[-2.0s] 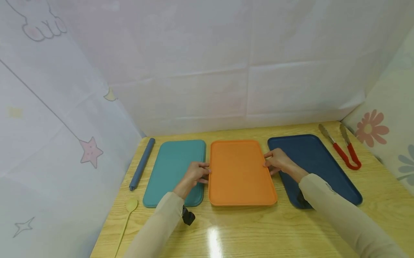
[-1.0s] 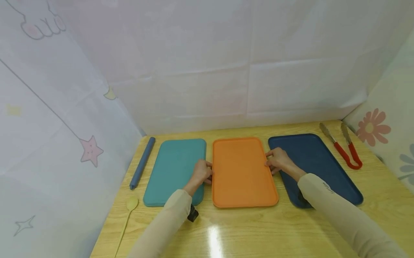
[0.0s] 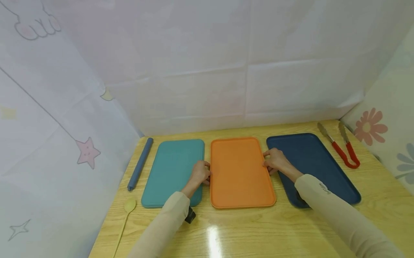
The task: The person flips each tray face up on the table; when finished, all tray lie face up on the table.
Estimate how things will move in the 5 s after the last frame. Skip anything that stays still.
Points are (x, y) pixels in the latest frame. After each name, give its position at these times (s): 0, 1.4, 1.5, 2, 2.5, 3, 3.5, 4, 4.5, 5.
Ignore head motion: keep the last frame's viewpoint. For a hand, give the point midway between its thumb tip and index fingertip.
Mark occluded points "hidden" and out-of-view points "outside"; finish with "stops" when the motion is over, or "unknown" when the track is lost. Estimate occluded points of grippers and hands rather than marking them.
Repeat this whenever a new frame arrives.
left hand: (205, 168) (159, 165) (157, 166) (155, 168) (154, 169) stops
right hand: (258, 159) (224, 154) (220, 155) (200, 160) (194, 161) (193, 172) (190, 176) (190, 168) (194, 163) (192, 159)

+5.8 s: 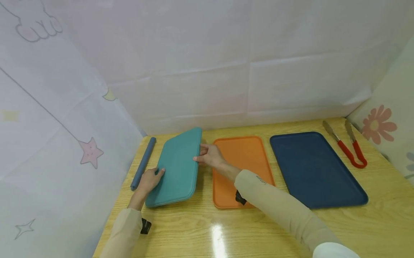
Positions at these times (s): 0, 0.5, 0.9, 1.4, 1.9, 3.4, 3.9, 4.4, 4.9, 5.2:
teal tray: (176, 168) (175, 167) (176, 166) (178, 164) (178, 162) (182, 156) (180, 157) (180, 158) stops
left hand: (154, 169) (153, 175) (152, 182) (155, 189) (163, 190) (173, 183) (171, 181) (168, 182) stops
right hand: (191, 151) (188, 147) (188, 145) (188, 143) (187, 142) (185, 136) (182, 134) (179, 133) stops

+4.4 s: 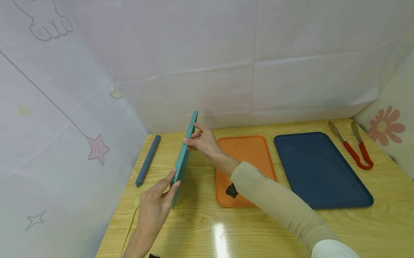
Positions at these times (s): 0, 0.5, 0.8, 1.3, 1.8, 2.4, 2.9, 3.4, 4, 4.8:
teal tray: (184, 156) (183, 158) (183, 158) (181, 159) (179, 160) (179, 162) (178, 163) (178, 165) (179, 166) (175, 172)
left hand: (172, 178) (170, 179) (169, 180) (161, 177) (156, 173) (150, 171) (146, 169) (145, 169) (143, 163) (145, 151)
right hand: (183, 131) (181, 131) (181, 131) (194, 146) (196, 164) (196, 165) (196, 167) (197, 172) (200, 170) (200, 169)

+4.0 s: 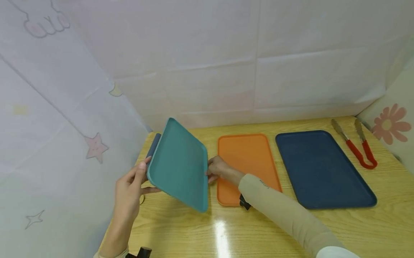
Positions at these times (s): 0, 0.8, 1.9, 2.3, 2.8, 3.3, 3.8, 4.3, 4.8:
teal tray: (179, 166) (176, 171) (176, 171) (175, 171) (174, 172) (175, 173) stops
left hand: (143, 162) (146, 150) (145, 158) (144, 160) (143, 163) (145, 166) (146, 167) stops
right hand: (201, 169) (201, 168) (203, 162) (202, 161) (200, 160) (199, 160) (200, 161) (200, 161) (199, 165)

